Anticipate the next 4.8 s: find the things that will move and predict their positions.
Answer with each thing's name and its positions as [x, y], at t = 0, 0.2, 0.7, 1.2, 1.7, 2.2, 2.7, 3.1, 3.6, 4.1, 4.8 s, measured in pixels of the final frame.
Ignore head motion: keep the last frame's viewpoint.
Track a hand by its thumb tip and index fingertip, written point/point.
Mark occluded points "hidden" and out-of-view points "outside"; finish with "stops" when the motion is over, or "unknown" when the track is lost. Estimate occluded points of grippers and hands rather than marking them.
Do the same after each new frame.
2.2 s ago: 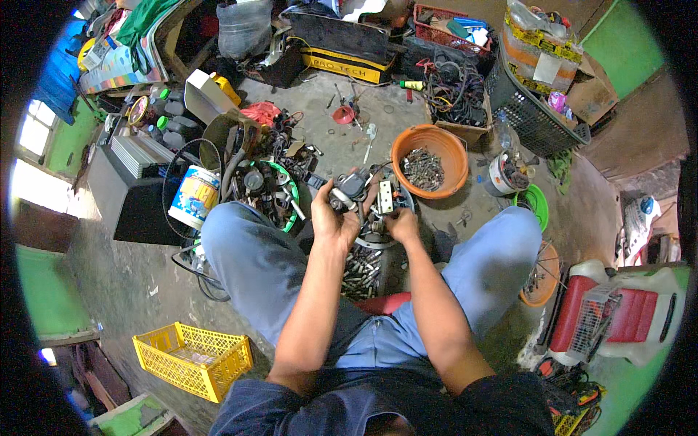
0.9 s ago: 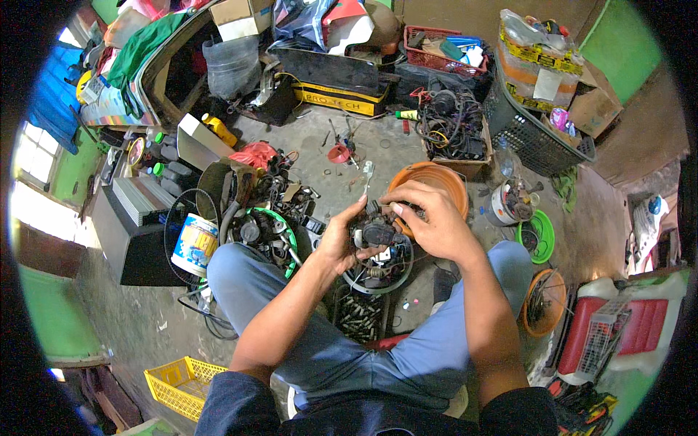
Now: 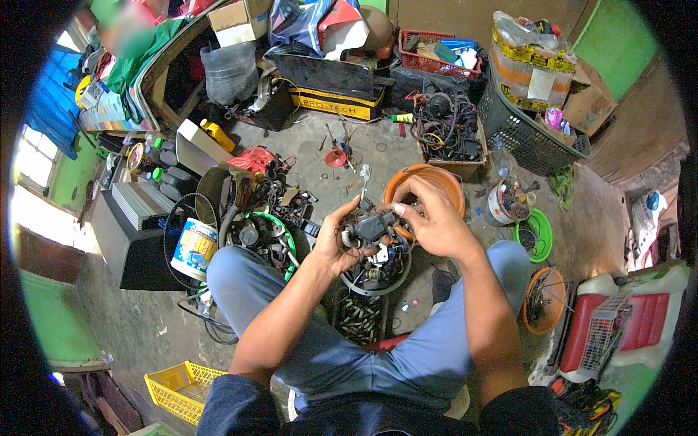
dark metal engine part with curved silver pipe: [352, 234] [352, 231] [353, 229] [355, 230] [407, 215] [449, 228] [472, 250] [484, 258] [507, 277] [508, 279] [485, 282]
dark gray metal housing cover: [371, 227] [372, 221] [372, 220] [371, 224] [421, 209] [462, 227] [482, 250] [493, 257] [515, 278] [514, 280] [487, 282]
thin metal rod: hidden [393, 208] [397, 197] [397, 203] [451, 192] [492, 220] [509, 250] [539, 263] [562, 303] hidden hidden
left hand: [354, 196]/[384, 207] [353, 195]/[383, 202] [353, 193]/[381, 197] [360, 195]/[384, 203] [416, 184]/[439, 196] [464, 198]/[476, 216] [486, 227]/[496, 245] [496, 238]/[505, 252] [519, 258]/[523, 271] [524, 256]/[530, 271] [501, 243]/[502, 272]
right hand: [397, 208]/[400, 201] [400, 201]/[402, 195] [407, 181]/[407, 182] [401, 188]/[398, 188] [455, 203]/[454, 187] [500, 219]/[496, 215] [515, 244]/[518, 239] [555, 263]/[557, 261] [560, 301]/[564, 302] [552, 284]/[552, 279] [529, 263]/[537, 255]

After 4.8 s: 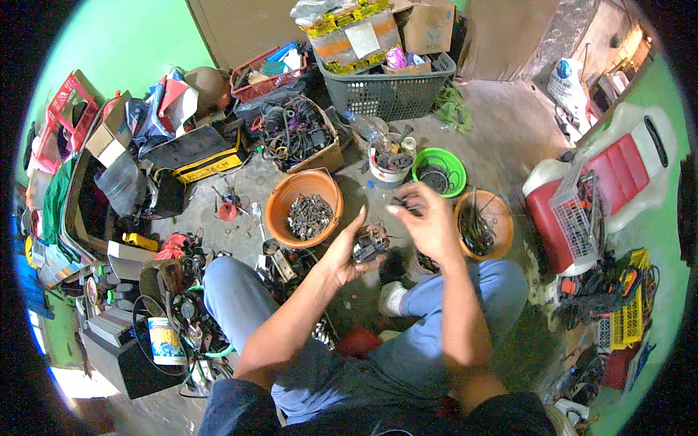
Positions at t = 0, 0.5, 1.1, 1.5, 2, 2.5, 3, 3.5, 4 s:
dark metal engine part with curved silver pipe: [364, 251] [319, 214] [310, 196] [295, 198] [267, 213] [253, 214] stops
dark gray metal housing cover: [368, 250] [332, 208] [321, 191] [307, 189] [279, 204] [263, 205] [274, 209] [268, 201] [262, 198]
small dark metal piece: [399, 203] [384, 142] [386, 140] [382, 132] hidden hidden hidden hidden hidden
left hand: [359, 207]/[379, 232] [309, 190]/[329, 186] [301, 177]/[319, 172] [284, 177]/[305, 170] [254, 189]/[276, 176] [238, 195]/[254, 182] stops
right hand: [393, 209]/[399, 197] [386, 149]/[391, 143] [387, 144]/[391, 141] [381, 133]/[384, 130] [279, 147]/[281, 143] [268, 183]/[264, 171] [273, 217]/[267, 200] [278, 207]/[271, 194] [278, 206]/[270, 191]

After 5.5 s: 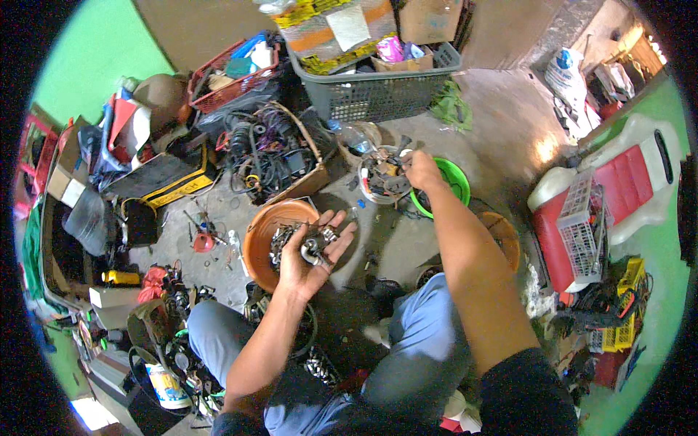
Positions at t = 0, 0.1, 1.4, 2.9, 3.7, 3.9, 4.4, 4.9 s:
dark metal engine part with curved silver pipe: [313, 250] [309, 250] [230, 304] [235, 300] [296, 293] [329, 292] [374, 297] [375, 312]
small pale metal bracket: [330, 233] [326, 234] [243, 282] [248, 256] hidden hidden hidden hidden
small white round bushing: hidden hidden hidden hidden [320, 279] [355, 280] [398, 289] [399, 305]
left hand: [302, 221]/[330, 212] [299, 223]/[328, 211] [209, 284]/[231, 258] [218, 281]/[243, 250] [285, 274]/[321, 247] [326, 271]/[358, 250] [376, 278]/[400, 265] [378, 293]/[404, 278]
right hand: [405, 166]/[405, 161] [404, 160]/[401, 156] [246, 280]/[239, 270] [252, 268]/[242, 240] [355, 283]/[361, 280] [399, 274]/[400, 270] [490, 249]/[489, 250] [472, 244]/[472, 242]

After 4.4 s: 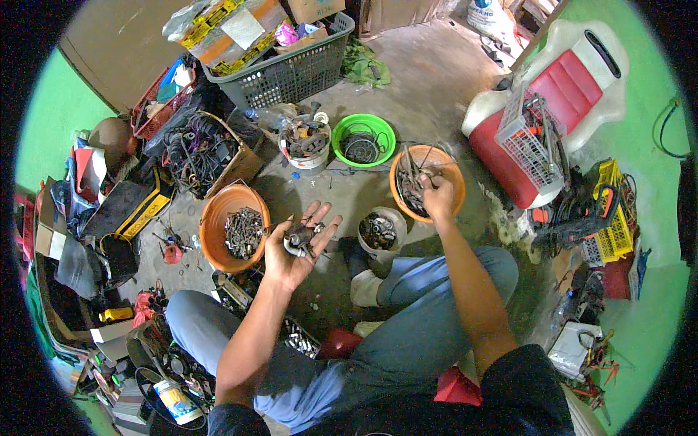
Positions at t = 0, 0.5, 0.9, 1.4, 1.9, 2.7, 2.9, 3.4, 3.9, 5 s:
dark metal engine part with curved silver pipe: [298, 240] [300, 252] [291, 258] [290, 260] [291, 262] [184, 272] [165, 282] [165, 279] [171, 275] [174, 275]
small white round bushing: [318, 227] [320, 240] [319, 238] [318, 236] [339, 204] [189, 224] [183, 219] hidden hidden hidden
left hand: [291, 219]/[315, 205] [294, 231]/[320, 215] [281, 235]/[305, 216] [282, 238]/[304, 219] [281, 240]/[307, 220] [166, 257]/[186, 231] [148, 268]/[161, 242] [147, 265]/[158, 239] [150, 263]/[165, 236] [158, 261]/[171, 236]
right hand: [421, 177]/[423, 179] [403, 178]/[404, 177] [318, 244]/[313, 233] [324, 234]/[322, 223] [343, 200]/[338, 204] [183, 218]/[185, 220] [179, 213]/[185, 215] [175, 241]/[175, 233] [184, 285]/[177, 272] [191, 229]/[189, 221]

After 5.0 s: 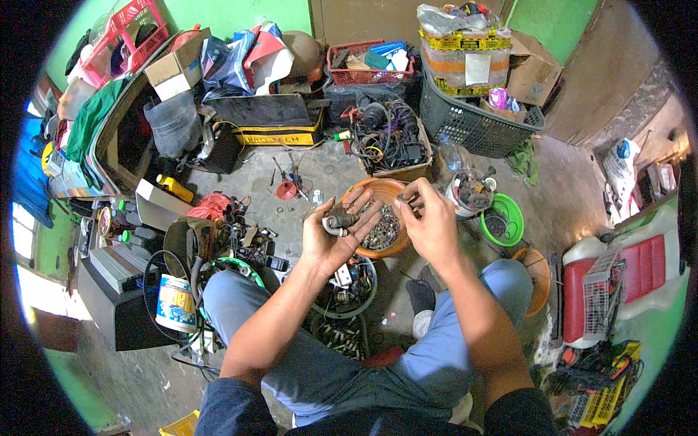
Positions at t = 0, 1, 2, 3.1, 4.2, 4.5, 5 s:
dark metal engine part with curved silver pipe: [338, 221] [301, 257] [304, 272] [404, 220] [423, 198] [402, 199] [318, 243]
left hand: [334, 198]/[362, 189] [294, 237]/[316, 226] [300, 251]/[327, 229] [397, 203]/[409, 204] [419, 204]/[422, 195] [395, 201]/[401, 191] [317, 245]/[315, 239]
right hand: [403, 202]/[408, 196] [346, 277]/[348, 265] [334, 230]/[339, 227] [482, 175]/[483, 175] [438, 207]/[436, 194] [418, 203]/[419, 196] [356, 224]/[362, 217]

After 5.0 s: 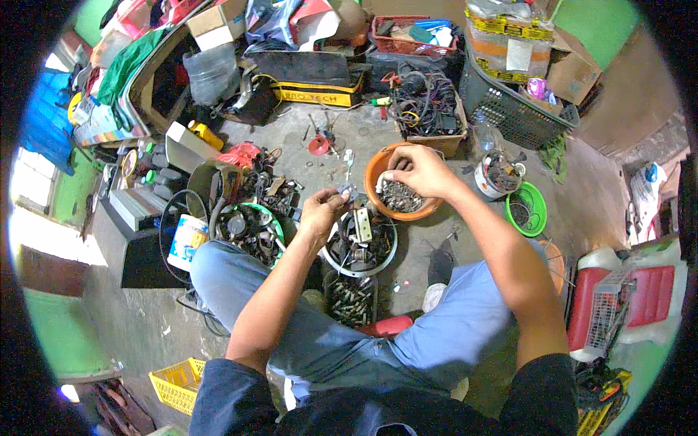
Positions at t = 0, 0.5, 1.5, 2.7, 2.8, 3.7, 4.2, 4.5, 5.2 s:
slim metal pin: hidden hidden hidden [453, 233] [453, 233] [452, 226] [433, 233] [424, 233] [430, 231]
left hand: [344, 195]/[342, 191] [337, 250]/[331, 251] [332, 243]/[329, 240] [428, 261]/[428, 252] [433, 260]/[433, 249] [441, 239]/[448, 232] [428, 238]/[427, 232] [429, 240]/[427, 237] [427, 226]/[437, 229]
right hand: [386, 177]/[393, 172] [360, 231]/[365, 229] [353, 242]/[348, 237] [473, 246]/[476, 238] [475, 242]/[480, 233] [461, 238]/[464, 234] [451, 260]/[452, 256] [450, 258]/[452, 253] [457, 233]/[452, 231]

